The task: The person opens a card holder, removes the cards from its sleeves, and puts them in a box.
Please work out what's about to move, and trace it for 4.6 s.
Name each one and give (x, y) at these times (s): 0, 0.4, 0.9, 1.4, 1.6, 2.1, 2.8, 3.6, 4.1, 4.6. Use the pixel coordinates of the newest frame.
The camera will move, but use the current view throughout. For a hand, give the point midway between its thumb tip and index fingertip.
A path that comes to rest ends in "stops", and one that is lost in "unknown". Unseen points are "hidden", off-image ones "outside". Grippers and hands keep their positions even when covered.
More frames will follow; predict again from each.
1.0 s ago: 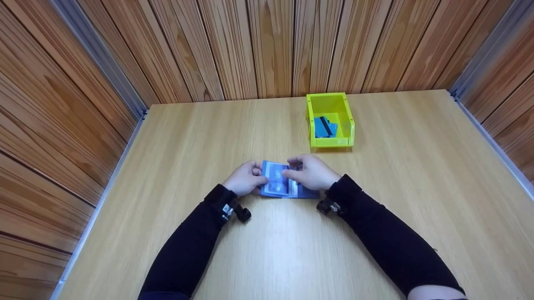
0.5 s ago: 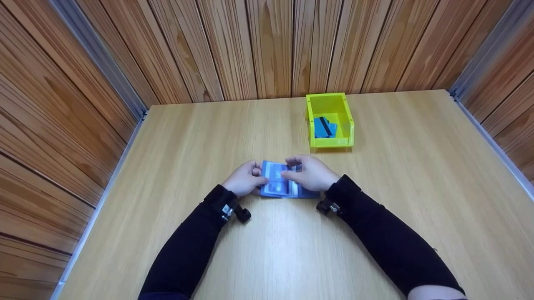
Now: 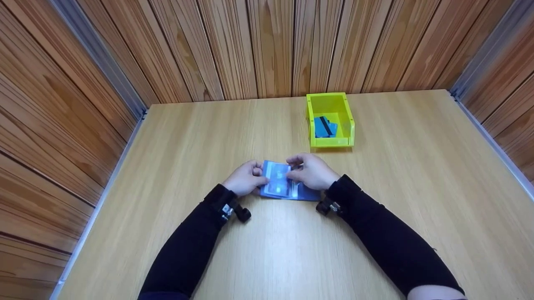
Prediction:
dark blue card: (279, 179) (280, 179) (285, 179) (302, 169) (304, 168) (305, 164) (336, 121) (337, 122) (328, 131) (323, 127)
right hand: (290, 169) (291, 171) (297, 171) (307, 158) (309, 155) (311, 151) (348, 116) (348, 118) (342, 128) (341, 129)

